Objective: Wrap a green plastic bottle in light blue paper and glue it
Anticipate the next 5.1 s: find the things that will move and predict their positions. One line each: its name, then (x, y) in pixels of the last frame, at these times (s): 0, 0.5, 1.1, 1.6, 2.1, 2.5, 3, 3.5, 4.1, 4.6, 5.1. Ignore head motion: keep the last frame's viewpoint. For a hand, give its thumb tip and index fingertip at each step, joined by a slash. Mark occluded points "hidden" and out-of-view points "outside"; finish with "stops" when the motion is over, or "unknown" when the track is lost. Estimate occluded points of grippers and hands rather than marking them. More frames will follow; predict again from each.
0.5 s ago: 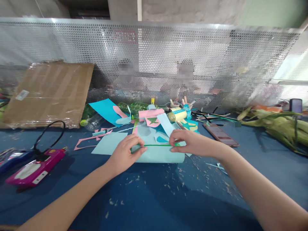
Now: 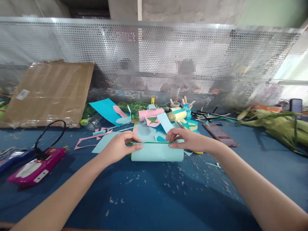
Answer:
green plastic bottle: (155, 150) (154, 150) (155, 148) (155, 153) (156, 155) (158, 157) (160, 156) (159, 155) (160, 152) (160, 150) (156, 151)
light blue wrapping paper sheet: (157, 152) (157, 151) (157, 148) (157, 154) (158, 157) (163, 158) (166, 157) (166, 156) (166, 155) (163, 156) (159, 153)
left hand: (144, 146)/(141, 145) (143, 141)/(140, 144) (143, 137)/(142, 138) (140, 144)/(144, 145) (140, 154)/(144, 157) (158, 165)/(159, 150) (162, 168)/(164, 146) (162, 165)/(166, 144) (160, 159)/(168, 144) (158, 155)/(159, 141) (148, 156)/(155, 144)
right hand: (169, 147)/(167, 142) (168, 143)/(168, 144) (166, 138)/(168, 141) (169, 148)/(168, 147) (171, 154)/(172, 157) (174, 159)/(174, 163) (178, 172)/(169, 150) (179, 161)/(171, 147) (178, 159)/(170, 143) (170, 155)/(168, 141) (169, 155)/(164, 144)

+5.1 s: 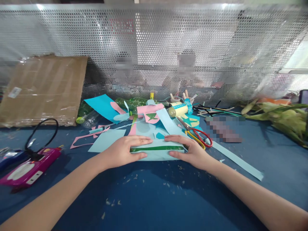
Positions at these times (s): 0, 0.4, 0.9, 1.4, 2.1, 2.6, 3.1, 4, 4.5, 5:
left hand: (145, 155)/(153, 142) (147, 149)/(154, 143) (147, 147)/(153, 145) (142, 146)/(142, 142) (141, 148)/(140, 150) (140, 152)/(139, 145) (139, 149)/(138, 149) (134, 151)/(135, 147) (135, 151)/(135, 146) (155, 169)/(155, 136)
right hand: (168, 154)/(163, 142) (169, 151)/(165, 146) (168, 148)/(165, 146) (169, 147)/(164, 145) (169, 151)/(164, 148) stops

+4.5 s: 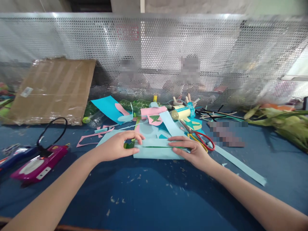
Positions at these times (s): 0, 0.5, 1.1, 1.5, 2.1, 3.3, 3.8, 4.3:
left hand: (140, 151)/(140, 146) (158, 169)/(159, 137) (158, 161)/(158, 135) (154, 154)/(156, 139) (155, 149)/(157, 139) (150, 147)/(158, 146) (146, 149)/(153, 148) (131, 146)/(137, 143)
right hand: (173, 149)/(168, 146) (173, 151)/(167, 147) (176, 153)/(172, 135) (175, 148)/(170, 142) (174, 154)/(169, 141) (174, 152)/(166, 147) (174, 151)/(165, 142) (174, 151)/(165, 143)

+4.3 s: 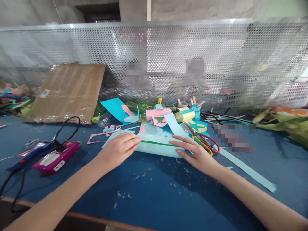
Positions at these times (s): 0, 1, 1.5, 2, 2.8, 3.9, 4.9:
green plastic bottle: (157, 144) (158, 147) (157, 146) (157, 145) hidden (157, 149) (161, 151)
dark blue hot glue gun: (37, 153) (37, 153) (34, 149) (92, 147) (187, 142) (196, 142) (172, 182)
left hand: (137, 144)/(142, 142) (24, 154)/(18, 157) (40, 147)/(23, 157) unknown

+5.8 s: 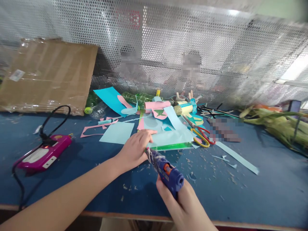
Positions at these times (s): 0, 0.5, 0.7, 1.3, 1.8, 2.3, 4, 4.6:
dark blue hot glue gun: (167, 171) (177, 171) (179, 171) (168, 175) (183, 174) hidden (216, 168) (232, 171)
left hand: (149, 149)/(155, 142) (151, 149)/(158, 137) (152, 149)/(157, 140) (148, 149)/(157, 141) (156, 152)/(153, 146) (156, 152)/(152, 148) (157, 148)/(152, 147) (157, 149)/(152, 147)
right hand: (160, 178)/(158, 188) (170, 179)/(164, 182) (169, 180)/(165, 181) (160, 183)/(159, 185) (176, 190)/(173, 173) unknown

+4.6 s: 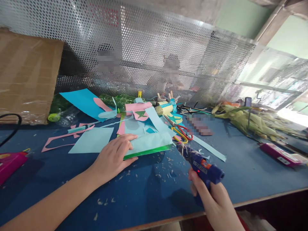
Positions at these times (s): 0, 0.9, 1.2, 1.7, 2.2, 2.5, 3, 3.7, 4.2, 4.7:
green plastic bottle: (144, 147) (137, 141) (137, 145) (139, 148) stops
light blue wrapping paper sheet: (149, 143) (141, 138) (141, 141) (141, 141) (140, 143) (142, 144) stops
dark blue hot glue gun: (203, 167) (200, 160) stops
left hand: (137, 155)/(131, 154) (128, 150)/(126, 137) (128, 154)/(122, 145) (128, 154)/(132, 140) (134, 153)/(133, 144) (134, 152)/(135, 146) (141, 153)/(136, 149) (141, 150)/(142, 148) (140, 150)/(142, 146) (141, 152)/(138, 152)
right hand: (191, 173)/(190, 185) (196, 152)/(198, 155) (172, 150)/(172, 144) (154, 151)/(154, 153) (155, 151)/(155, 155) (154, 153)/(151, 155) (153, 151)/(152, 155) (153, 146)/(152, 153) stops

